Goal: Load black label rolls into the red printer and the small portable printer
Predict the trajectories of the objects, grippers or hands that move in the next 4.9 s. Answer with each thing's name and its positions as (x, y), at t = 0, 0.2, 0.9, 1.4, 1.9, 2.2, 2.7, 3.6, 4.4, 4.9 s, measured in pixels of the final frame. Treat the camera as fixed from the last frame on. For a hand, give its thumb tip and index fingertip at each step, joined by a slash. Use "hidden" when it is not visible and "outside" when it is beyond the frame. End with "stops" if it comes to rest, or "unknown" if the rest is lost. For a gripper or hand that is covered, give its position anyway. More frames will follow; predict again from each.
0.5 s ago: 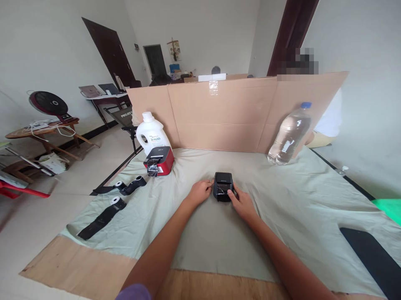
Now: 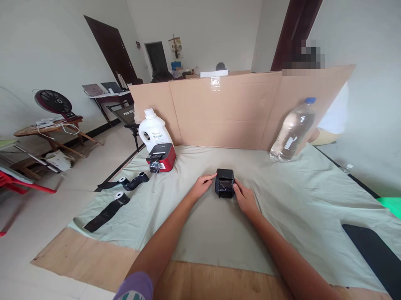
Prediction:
black label roll: hidden hidden (225, 177) (226, 175) (178, 177) (141, 192) (138, 195) stops
black label roll: (142, 178) (142, 178) (142, 178) (142, 178) (142, 178) (142, 178) (142, 178) (142, 178) (202, 177) (226, 174)
left hand: (212, 180)/(219, 174) (217, 177)/(222, 169) (221, 159)/(219, 165) (226, 177)/(229, 174) (178, 180)/(176, 171) (142, 193)/(139, 187) (138, 200)/(137, 191) (124, 192)/(125, 186) (202, 171)/(201, 169) (222, 172)/(220, 168)
right hand: (235, 185)/(233, 179) (234, 185)/(232, 179) (234, 186)/(232, 179) (235, 185)/(232, 179) (237, 184)/(234, 180) (235, 185)/(234, 180) (235, 185)/(234, 180) (235, 185)/(234, 180) (235, 176)/(232, 173) (227, 176)/(222, 173)

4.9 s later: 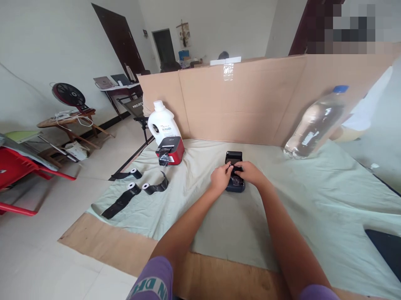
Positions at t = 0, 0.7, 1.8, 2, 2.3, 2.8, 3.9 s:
left hand: (232, 167)/(230, 163) (229, 174)/(232, 174) (235, 182)/(238, 177) (230, 179)/(235, 179) (227, 179)/(233, 177) (227, 170)/(227, 164) (227, 175)/(227, 167)
right hand: (236, 171)/(231, 169) (237, 170)/(236, 166) (238, 173)/(234, 163) (238, 174)/(232, 165) (237, 172)/(232, 165) (237, 171)/(237, 164) (230, 184)/(240, 171)

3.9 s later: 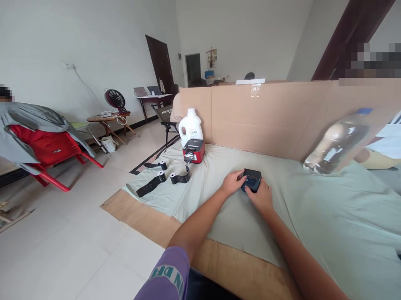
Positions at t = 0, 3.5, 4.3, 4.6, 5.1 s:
small dark portable printer: (252, 180) (336, 189) stops
red and black label printer: (194, 151) (252, 175) stops
left hand: (246, 176)/(245, 170) (242, 175)/(240, 165) (239, 178)/(240, 174) (236, 177)/(239, 174) (234, 174)/(239, 176)

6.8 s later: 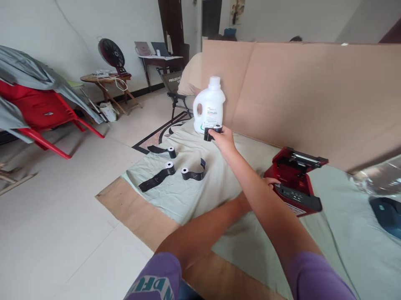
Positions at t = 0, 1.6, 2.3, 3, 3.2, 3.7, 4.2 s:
black label roll: (187, 173) (308, 179) (297, 187) hidden hidden hidden hidden
black label roll: (215, 132) (209, 150) (209, 150) (209, 150) (209, 150) (209, 150) (200, 154)
right hand: (210, 131)/(211, 130) (320, 182)/(307, 169) (297, 182)/(292, 180) (311, 190)/(316, 172) (315, 189)/(310, 173) stops

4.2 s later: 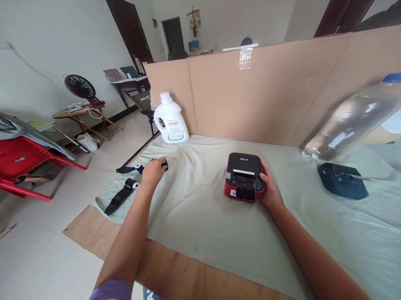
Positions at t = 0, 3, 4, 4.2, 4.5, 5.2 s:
small dark portable printer: (343, 181) (343, 181) (302, 172) (253, 173) (242, 173) (240, 178)
red and black label printer: (244, 177) (174, 149) stops
black label roll: (163, 164) (150, 180) stops
left hand: (166, 167)/(165, 158) (134, 187)/(131, 179) (216, 210)/(222, 195) (216, 216)/(224, 202) unknown
right hand: (260, 172)/(257, 160) (362, 216)/(360, 211) (289, 181)/(321, 177) (248, 180)/(266, 176) (234, 180)/(253, 179) (237, 192)/(251, 173)

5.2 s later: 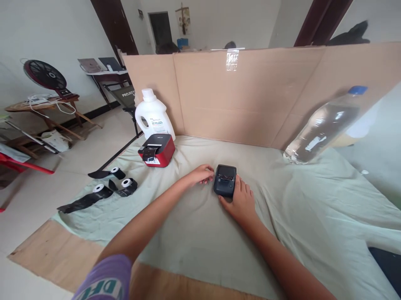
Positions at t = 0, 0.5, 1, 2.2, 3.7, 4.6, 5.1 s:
black label roll: hidden hidden hidden (226, 173) (228, 170) (145, 181) (145, 181)
left hand: (213, 177)/(213, 174) (215, 176)/(217, 173) (215, 176)/(211, 178) (219, 160)/(216, 170) (225, 175)/(228, 172) (147, 184)/(140, 184) (129, 182)/(126, 178)

